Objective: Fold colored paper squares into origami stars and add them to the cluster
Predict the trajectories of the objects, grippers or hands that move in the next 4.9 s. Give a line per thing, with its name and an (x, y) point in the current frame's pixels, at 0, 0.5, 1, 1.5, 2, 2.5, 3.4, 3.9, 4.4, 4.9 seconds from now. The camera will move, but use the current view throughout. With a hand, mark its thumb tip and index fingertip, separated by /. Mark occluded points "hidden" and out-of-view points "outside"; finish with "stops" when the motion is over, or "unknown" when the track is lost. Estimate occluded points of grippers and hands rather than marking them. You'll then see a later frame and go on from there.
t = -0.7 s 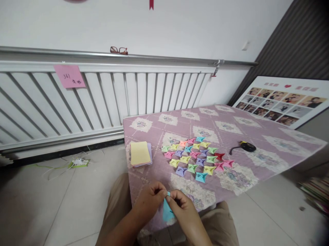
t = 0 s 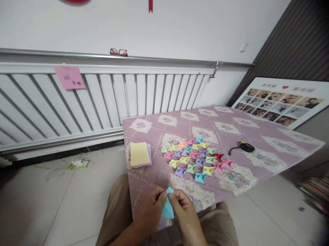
light blue folded paper: (168, 204) (166, 208) (166, 209) (166, 209) (167, 209) (167, 206) (164, 208) (164, 209) (163, 211) (162, 211)
right hand: (169, 193)/(171, 202) (171, 192)/(170, 197) (170, 194)/(169, 199) (172, 193)/(170, 199) (169, 194)/(170, 201) (169, 193)/(170, 201) (170, 193)/(168, 196) (169, 194)/(169, 201) (170, 195)/(169, 198) (169, 196)/(169, 201)

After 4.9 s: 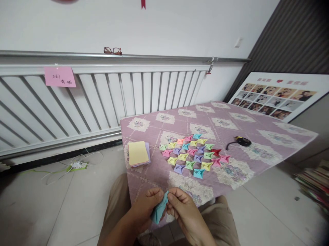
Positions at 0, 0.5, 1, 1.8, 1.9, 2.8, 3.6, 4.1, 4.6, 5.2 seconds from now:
light blue folded paper: (161, 208) (164, 209) (166, 205) (166, 201) (170, 198) (166, 184) (172, 186) (172, 187) (171, 188) (168, 190)
left hand: (165, 191)/(163, 203) (168, 193)/(162, 203) (164, 192)/(164, 200) (167, 188)/(168, 189) (168, 196)/(168, 191) (162, 174)/(160, 179) (172, 172)/(169, 177) (171, 172)/(168, 179) stops
right hand: (167, 193)/(168, 198) (166, 192)/(170, 199) (166, 192)/(169, 200) (171, 190)/(173, 200) (175, 187)/(176, 197) (172, 184)/(176, 190) (172, 179)/(172, 183) (174, 182)/(174, 186) (172, 183)/(174, 186) (170, 187)/(167, 190)

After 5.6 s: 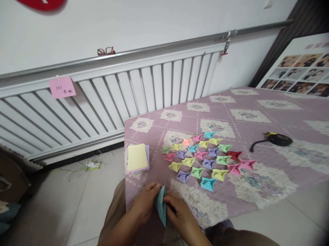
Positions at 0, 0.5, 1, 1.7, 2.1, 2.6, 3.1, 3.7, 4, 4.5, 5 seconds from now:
light blue folded paper: (161, 206) (167, 202) (169, 201) (173, 204) (175, 206) (177, 203) (175, 207) (167, 203) (166, 202) stops
left hand: (163, 184)/(160, 190) (165, 207)/(170, 198) (165, 199)/(162, 200) (169, 203)/(170, 187) (175, 206)/(173, 191) (178, 213)/(177, 219) (175, 205)/(173, 199) (161, 198)/(162, 199) (160, 197)/(161, 197) stops
right hand: (167, 205)/(161, 207) (173, 206)/(168, 207) (174, 198)/(176, 206) (174, 195)/(173, 191) (177, 194)/(179, 202) (181, 191)/(181, 200) (177, 194)/(180, 204) (176, 198)/(172, 194) (172, 200)/(168, 195) (171, 201)/(168, 194) (171, 201)/(168, 197)

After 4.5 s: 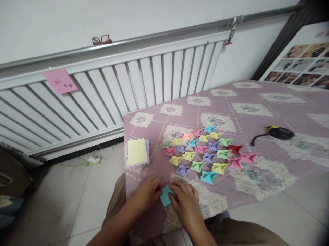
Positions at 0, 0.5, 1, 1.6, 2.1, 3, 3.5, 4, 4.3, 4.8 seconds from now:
left hand: (158, 191)/(161, 190) (159, 191)/(161, 190) (159, 190)/(161, 193) (160, 195)/(160, 198) (158, 196)/(158, 199) (160, 210)/(167, 197) (161, 210)/(165, 196) (156, 207)/(161, 194) (155, 203)/(161, 194) (159, 195)/(159, 188)
right hand: (172, 194)/(168, 188) (171, 194)/(168, 190) (174, 196)/(171, 196) (173, 197)/(170, 200) (172, 199)/(169, 201) (177, 207)/(166, 198) (172, 214)/(164, 199) (169, 223)/(167, 202) (170, 214)/(168, 202) (173, 199)/(172, 190)

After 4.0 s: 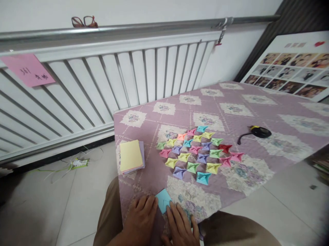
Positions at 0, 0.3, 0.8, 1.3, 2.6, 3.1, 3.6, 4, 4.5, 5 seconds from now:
left hand: (153, 214)/(157, 199) (152, 210)/(158, 199) (157, 202)/(157, 194) (157, 203)/(158, 197) (154, 203)/(155, 205) (152, 204)/(156, 205) (155, 200)/(155, 202) stops
right hand: (167, 229)/(164, 208) (168, 219)/(165, 207) (171, 203)/(169, 194) (171, 203)/(168, 195) (171, 210)/(163, 205) (167, 208)/(163, 206) (168, 200)/(169, 204) (167, 197)/(170, 202) (167, 197)/(170, 203) (167, 197)/(170, 200)

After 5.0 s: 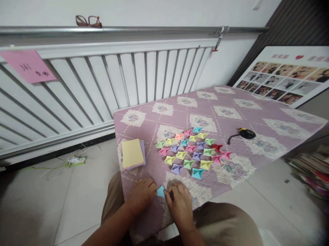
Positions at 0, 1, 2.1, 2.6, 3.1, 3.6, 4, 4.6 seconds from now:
left hand: (156, 191)/(155, 191) (152, 203)/(156, 195) (157, 195)/(157, 193) (157, 193)/(156, 192) (155, 190)/(159, 185) (155, 194)/(161, 190) (154, 197)/(159, 198) (156, 196)/(156, 196)
right hand: (166, 190)/(169, 193) (163, 209)/(158, 197) (165, 195)/(161, 194) (164, 195)/(162, 195) (163, 189)/(162, 193) (165, 187)/(164, 193) (165, 190)/(162, 190) (161, 196)/(161, 202)

